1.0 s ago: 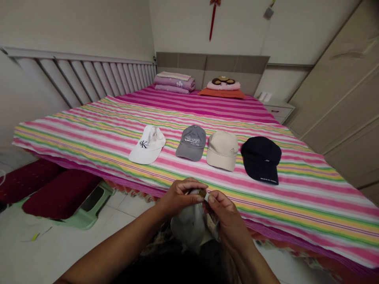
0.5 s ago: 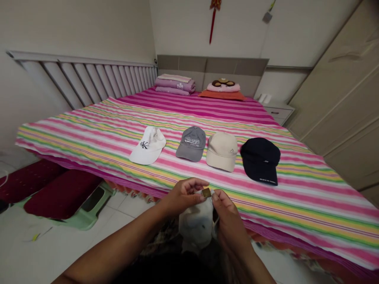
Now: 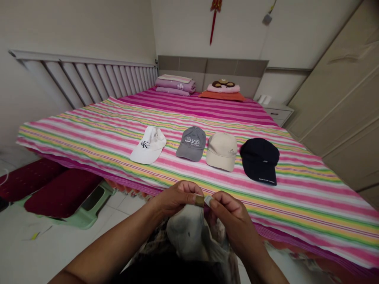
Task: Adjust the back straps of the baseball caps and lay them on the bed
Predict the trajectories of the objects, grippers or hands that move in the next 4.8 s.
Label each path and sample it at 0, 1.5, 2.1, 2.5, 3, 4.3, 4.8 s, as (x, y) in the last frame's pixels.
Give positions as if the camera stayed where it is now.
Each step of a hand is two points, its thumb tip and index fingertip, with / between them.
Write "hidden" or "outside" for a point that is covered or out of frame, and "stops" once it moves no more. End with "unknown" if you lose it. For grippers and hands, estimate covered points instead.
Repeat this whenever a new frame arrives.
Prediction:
left hand: (201, 199)/(201, 199) (207, 201)/(205, 201) (207, 199)/(204, 195) (205, 196)/(202, 194) (204, 205)/(202, 193) (205, 203)/(206, 192) (204, 203)/(205, 190)
right hand: (210, 198)/(211, 210) (210, 203)/(213, 214) (210, 202)/(213, 212) (210, 196)/(211, 206) (208, 196)/(209, 206) (209, 195)/(211, 202) (210, 194)/(211, 197)

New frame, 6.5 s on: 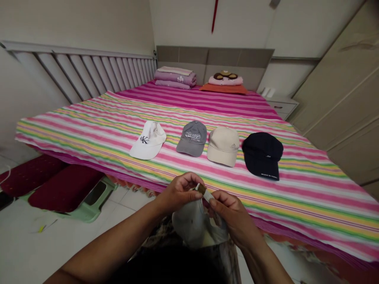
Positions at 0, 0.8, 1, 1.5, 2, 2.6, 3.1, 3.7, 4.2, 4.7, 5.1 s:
light blue baseball cap: (197, 222) (195, 221) (196, 221) (195, 223) (198, 221) (202, 222) (201, 223) (205, 231) (207, 237) (209, 236) (210, 236)
left hand: (203, 196)/(203, 186) (203, 194)/(203, 185) (205, 195)/(205, 186) (205, 195)/(207, 184) (205, 182)/(203, 190) (199, 189)/(202, 191) (204, 194)/(199, 196) (203, 189)/(204, 192) (210, 193)/(208, 195) (212, 202)/(209, 191) (214, 203)/(211, 192)
right hand: (210, 197)/(210, 206) (207, 195)/(208, 204) (208, 191)/(209, 203) (200, 203)/(204, 206) (202, 200)/(207, 199) (206, 198)/(208, 198) (211, 198)/(206, 194) (234, 201)/(231, 218) (218, 196)/(223, 209) (219, 194)/(222, 207) (219, 195)/(222, 205)

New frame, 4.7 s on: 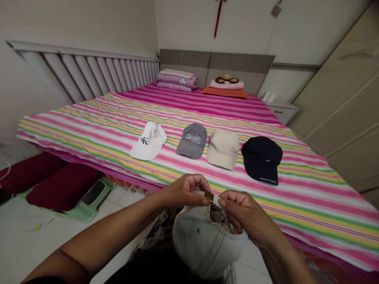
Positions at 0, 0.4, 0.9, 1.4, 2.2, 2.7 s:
left hand: (210, 205)/(208, 193) (212, 206)/(209, 194) (210, 200)/(206, 193) (211, 198)/(203, 200) (207, 200)/(200, 200) (213, 201)/(211, 208)
right hand: (217, 197)/(220, 210) (217, 197)/(221, 208) (218, 196)/(221, 207) (214, 208)/(210, 202) (214, 210)/(208, 207) (215, 204)/(209, 199)

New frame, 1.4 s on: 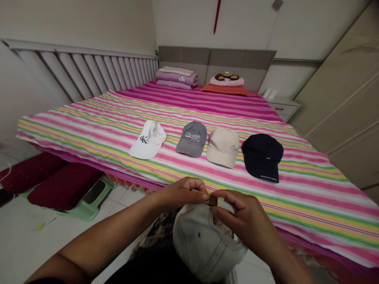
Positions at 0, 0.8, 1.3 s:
left hand: (210, 197)/(203, 198) (207, 199)/(200, 199) (213, 200)/(210, 206)

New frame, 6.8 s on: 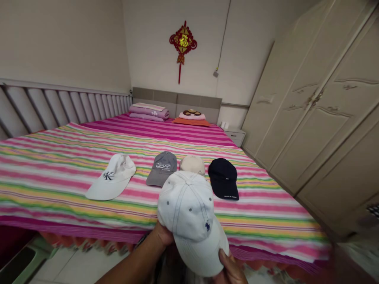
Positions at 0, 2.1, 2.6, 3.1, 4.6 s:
light blue baseball cap: (191, 219) (238, 184) stops
white CK baseball cap: (113, 177) (108, 178) (112, 170) (141, 221) outside
left hand: (177, 203)/(187, 205) (105, 200)/(106, 200) (117, 198)/(115, 190) (133, 248)/(142, 226) (153, 233)/(157, 231)

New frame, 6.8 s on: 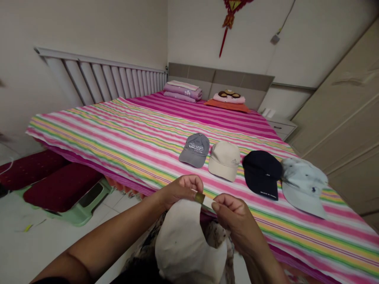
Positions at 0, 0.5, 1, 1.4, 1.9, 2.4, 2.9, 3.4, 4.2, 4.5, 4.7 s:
left hand: (202, 195)/(201, 191) (199, 209)/(210, 195) (205, 210)/(212, 195) (208, 212)/(211, 200) (203, 214)/(206, 202) (202, 213)/(204, 202) (201, 214)/(204, 203) (200, 214)/(207, 203) (202, 207)/(203, 205) (204, 208)/(201, 203) (204, 209)/(198, 203)
right hand: (211, 202)/(215, 211) (212, 202)/(216, 212) (214, 202)/(218, 213) (218, 198)/(215, 208) (211, 204)/(211, 212) (210, 208)/(212, 218) (208, 210)/(211, 216) (212, 209)/(215, 221) (210, 209)/(213, 217) (213, 205)/(215, 217) (213, 205)/(215, 217)

